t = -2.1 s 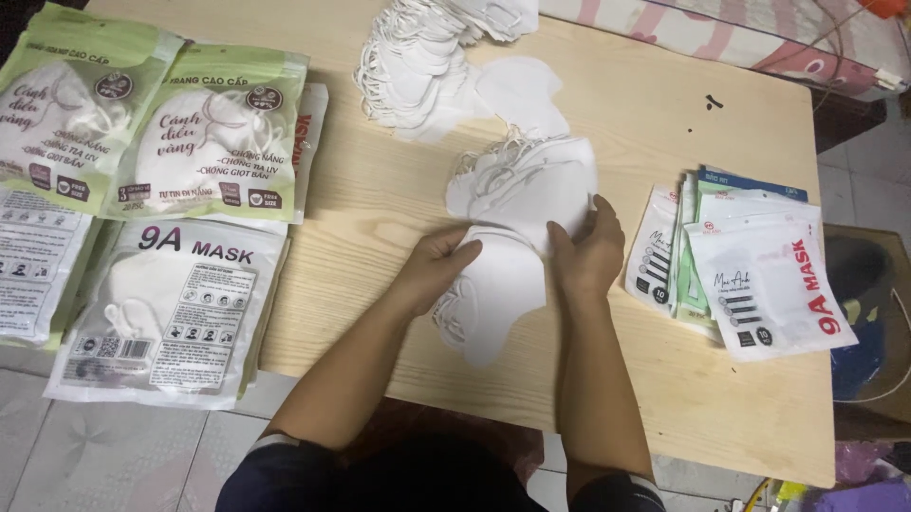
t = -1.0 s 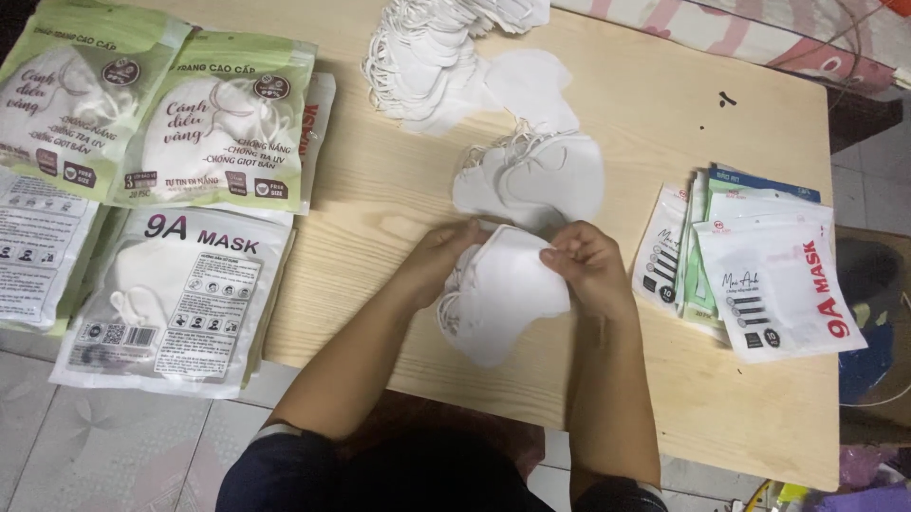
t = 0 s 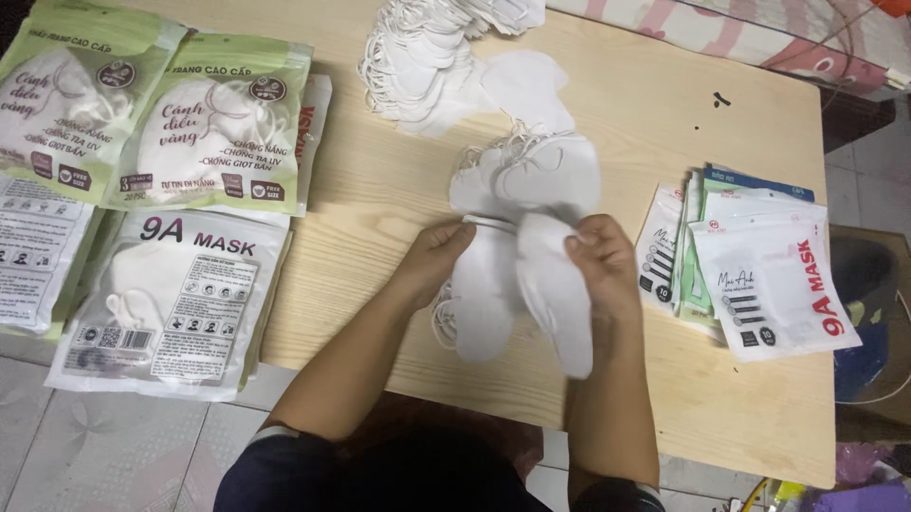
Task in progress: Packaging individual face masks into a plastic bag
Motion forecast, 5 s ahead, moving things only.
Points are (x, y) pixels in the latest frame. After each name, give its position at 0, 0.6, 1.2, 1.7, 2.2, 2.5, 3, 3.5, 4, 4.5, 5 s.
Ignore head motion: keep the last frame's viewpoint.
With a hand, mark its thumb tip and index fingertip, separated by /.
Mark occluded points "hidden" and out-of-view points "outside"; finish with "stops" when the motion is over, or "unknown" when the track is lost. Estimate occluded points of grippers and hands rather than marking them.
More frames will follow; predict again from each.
white face mask: (555, 289) (499, 288) (503, 282) hidden hidden hidden hidden hidden hidden hidden hidden
white face mask: (549, 174) (549, 174) (556, 177) (581, 234) (498, 281) (493, 290) (495, 289) (497, 290) (495, 291) hidden hidden
white face mask: hidden hidden hidden hidden (547, 178) (547, 178) (547, 178) (547, 178) (541, 176) (537, 265) (495, 291)
left hand: (476, 225)/(487, 239) (482, 231)/(490, 229) (470, 222)/(484, 219) (476, 225)/(492, 220) stops
right hand: (571, 238)/(584, 232) (569, 216)/(571, 217) (573, 195)/(626, 162) (616, 212)/(628, 207) (527, 251)/(531, 245) (514, 257)/(518, 249) (577, 184)/(624, 167) (565, 194)/(619, 162) (580, 192)/(592, 179) (572, 223)/(573, 218) (522, 256)/(519, 251)

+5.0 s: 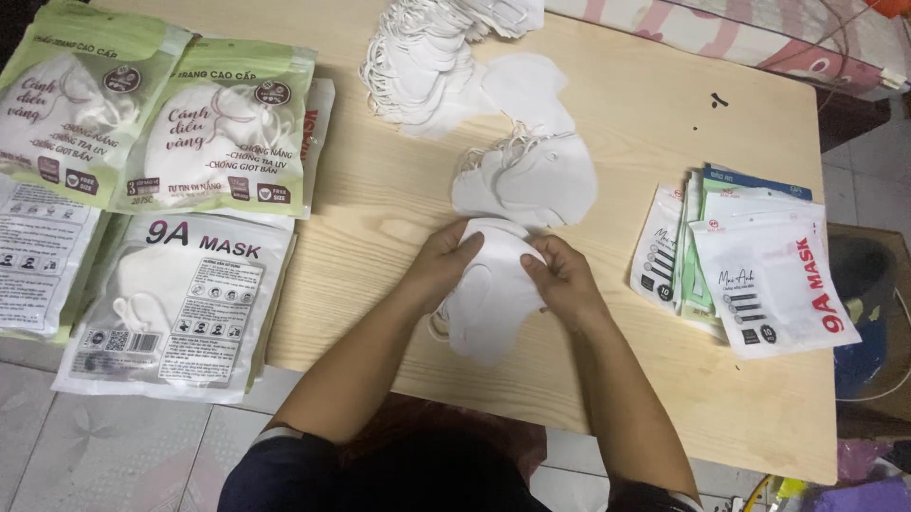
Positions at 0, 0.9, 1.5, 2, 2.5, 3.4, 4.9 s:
white face mask: (547, 179) (547, 179) (558, 166) (507, 287) (502, 289) (496, 297) hidden
white face mask: hidden hidden hidden (550, 177) (550, 177) (552, 178) (500, 297)
left hand: (482, 231)/(494, 222) (484, 235)/(494, 222) (483, 233)/(493, 222) (481, 224)/(492, 220) (493, 239)/(495, 219) (485, 250)/(503, 244) (490, 238)/(499, 230)
right hand: (522, 256)/(518, 251) (562, 186)/(610, 163) (596, 162)/(600, 160) (530, 250)/(534, 244) (531, 235)/(532, 235) (571, 182)/(619, 154) (563, 185)/(612, 168)

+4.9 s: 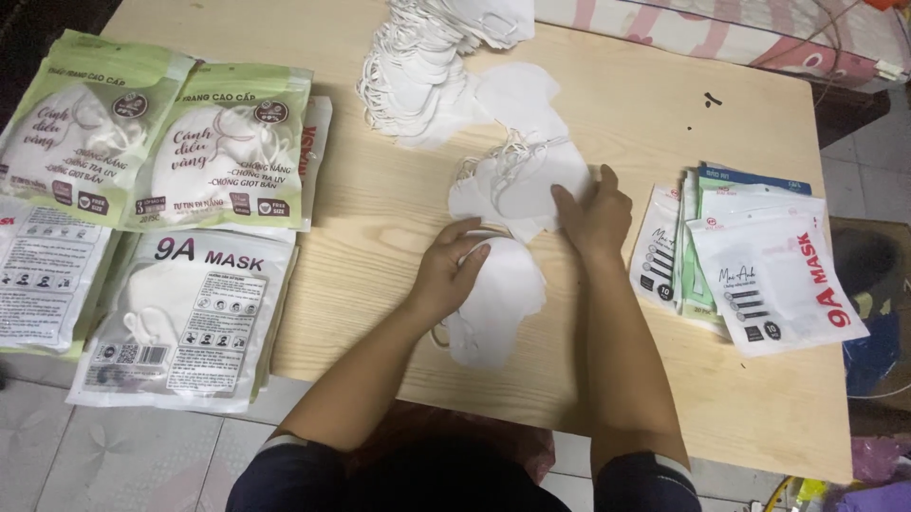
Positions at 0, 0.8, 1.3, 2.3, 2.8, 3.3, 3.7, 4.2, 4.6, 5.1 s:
stack of white face masks: (492, 302) (494, 297) (489, 303) (491, 297) (494, 298) (497, 297) (495, 297) (495, 297) (485, 316) (487, 324)
white face mask: (542, 185) (562, 175) (510, 285) (496, 295) (505, 294) (503, 297) (501, 297) (501, 296) hidden hidden
white face mask: hidden hidden (540, 180) (540, 180) (540, 180) (540, 180) (540, 180) (560, 169) (513, 283) (491, 260)
left hand: (485, 244)/(494, 236) (471, 239)/(486, 243) (469, 226)/(489, 233) (467, 231)/(488, 236) (472, 233)/(491, 242) (480, 238)/(495, 237) (473, 236)/(490, 231) (475, 237)/(490, 231) (476, 231)/(493, 229) (451, 222)/(463, 213)
right hand: (558, 190)/(606, 171) (613, 163)/(613, 159) (540, 233)/(547, 218) (519, 237)/(518, 235) (534, 238)/(534, 231) (558, 209)/(552, 206) (553, 186)/(608, 158) (628, 150)/(631, 144) (533, 233)/(534, 221) (539, 227)/(538, 224)

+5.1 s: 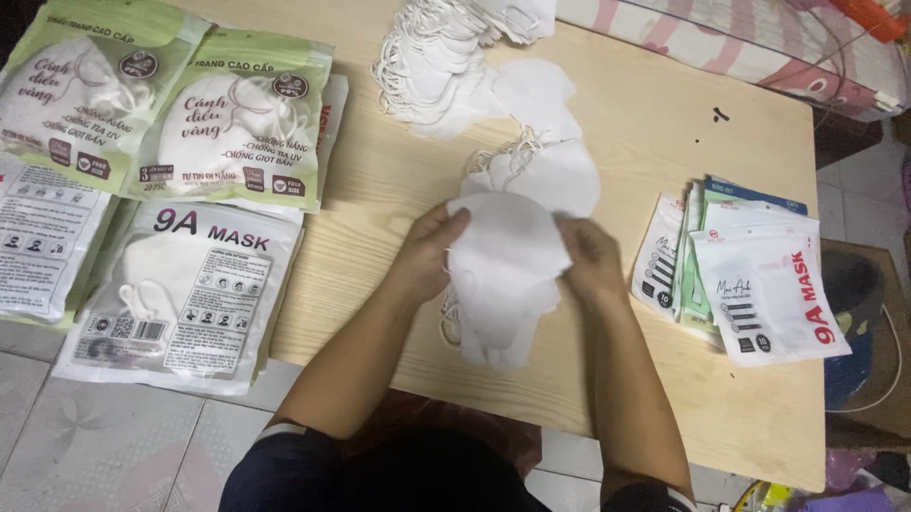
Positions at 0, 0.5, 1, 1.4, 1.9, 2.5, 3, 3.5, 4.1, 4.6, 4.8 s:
stack of white face masks: (495, 320) (497, 301) (557, 189) (551, 198) (551, 198) (524, 245) (502, 284) stops
white face mask: (505, 256) (454, 233) (490, 272) (496, 291) (500, 296) hidden hidden hidden hidden hidden hidden
white face mask: hidden hidden hidden (556, 198) (561, 204) (519, 280) (507, 280) (508, 284) (504, 283) hidden hidden
white face mask: hidden hidden hidden hidden hidden (567, 187) (567, 187) (562, 198) (606, 212) (505, 285) (506, 287)
left hand: (467, 215)/(479, 207) (431, 192)/(443, 178) (469, 217)/(480, 210) (495, 239)/(508, 229) (500, 244)/(514, 238) (483, 226)/(496, 221) (489, 235)/(499, 230) (496, 239)/(507, 240) (496, 236)/(505, 237) (482, 224)/(495, 224) (495, 238)/(503, 233)
right hand: (554, 227)/(552, 224) (489, 282)/(503, 254) (580, 209)/(617, 194) (582, 215)/(621, 195) (588, 209)/(609, 199) (539, 238)/(547, 236) (532, 229)/(533, 226) (574, 222)/(616, 199) (663, 211)/(672, 208) (523, 243)/(524, 234) (521, 244)/(522, 236)

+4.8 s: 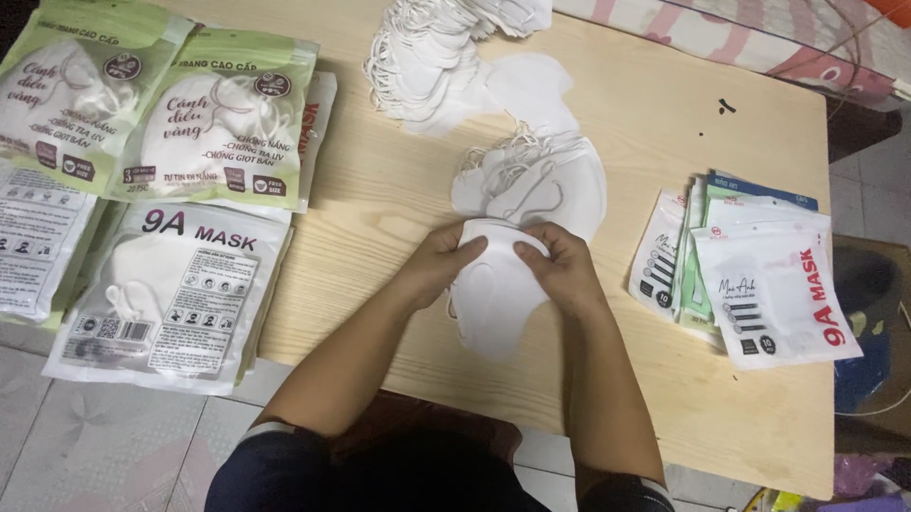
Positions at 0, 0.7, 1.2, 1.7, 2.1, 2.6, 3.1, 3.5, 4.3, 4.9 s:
white face mask: (558, 188) (559, 191) (550, 269) (501, 287) (504, 286) (505, 287) (502, 287) hidden hidden hidden
white face mask: hidden hidden hidden (558, 188) (558, 188) (560, 190) (596, 201) (525, 273) (507, 288) (506, 288)
white face mask: hidden hidden hidden hidden hidden hidden hidden (556, 182) (550, 192) (601, 194)
right hand: (517, 244)/(519, 236) (578, 219)/(619, 191) (574, 229)/(583, 220) (520, 240)/(524, 236) (574, 219)/(613, 199) (586, 215)/(613, 196) (660, 207)/(666, 210) (552, 225)/(554, 222) (570, 219)/(604, 198) (649, 209)/(656, 207)

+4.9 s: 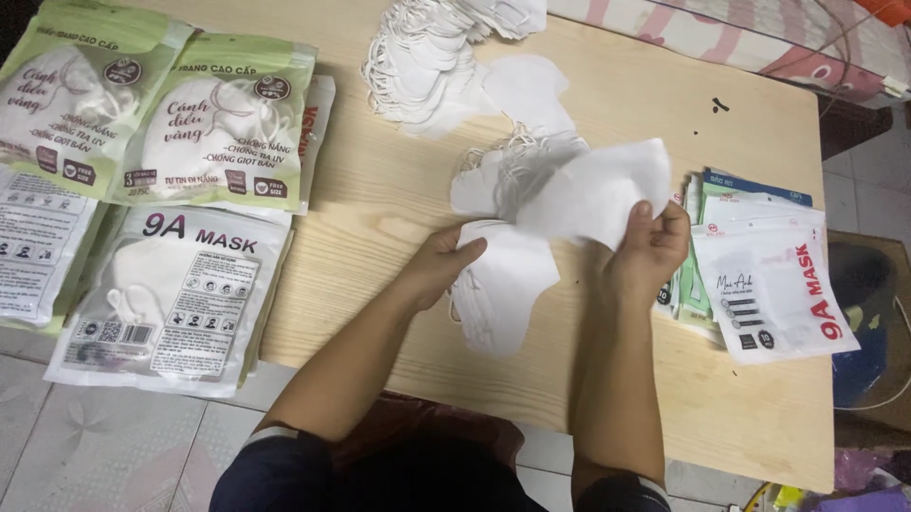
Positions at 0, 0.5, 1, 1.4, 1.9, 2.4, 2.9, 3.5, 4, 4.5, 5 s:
stack of white face masks: (501, 286) (499, 287) (503, 289) (505, 290) (503, 289) (505, 292) (494, 290) (516, 270) (512, 302) (517, 291) (509, 288)
white face mask: (598, 192) (506, 277) (509, 289) (510, 290) (507, 289) hidden hidden hidden hidden hidden hidden
white face mask: hidden (559, 185) (559, 185) (558, 188) (601, 194) (511, 292) hidden hidden hidden hidden hidden
left hand: (490, 238)/(497, 233) (483, 225)/(495, 226) (492, 235)/(502, 226) (495, 241)/(504, 224) (492, 240)/(499, 226) (498, 241)/(500, 222) (486, 244)/(488, 209) (470, 234)/(500, 219) (470, 228)/(502, 234) (469, 201)/(490, 222) (499, 265)/(508, 233)
right hand: (645, 206)/(652, 204) (533, 242)/(537, 240) (580, 209)/(601, 200) (566, 225)/(607, 198) (652, 210)/(665, 211) (539, 262)/(544, 256) (505, 288)/(510, 253) (510, 288)/(529, 249) (499, 294)/(510, 259) (528, 281)/(536, 253) (591, 252)/(584, 229)

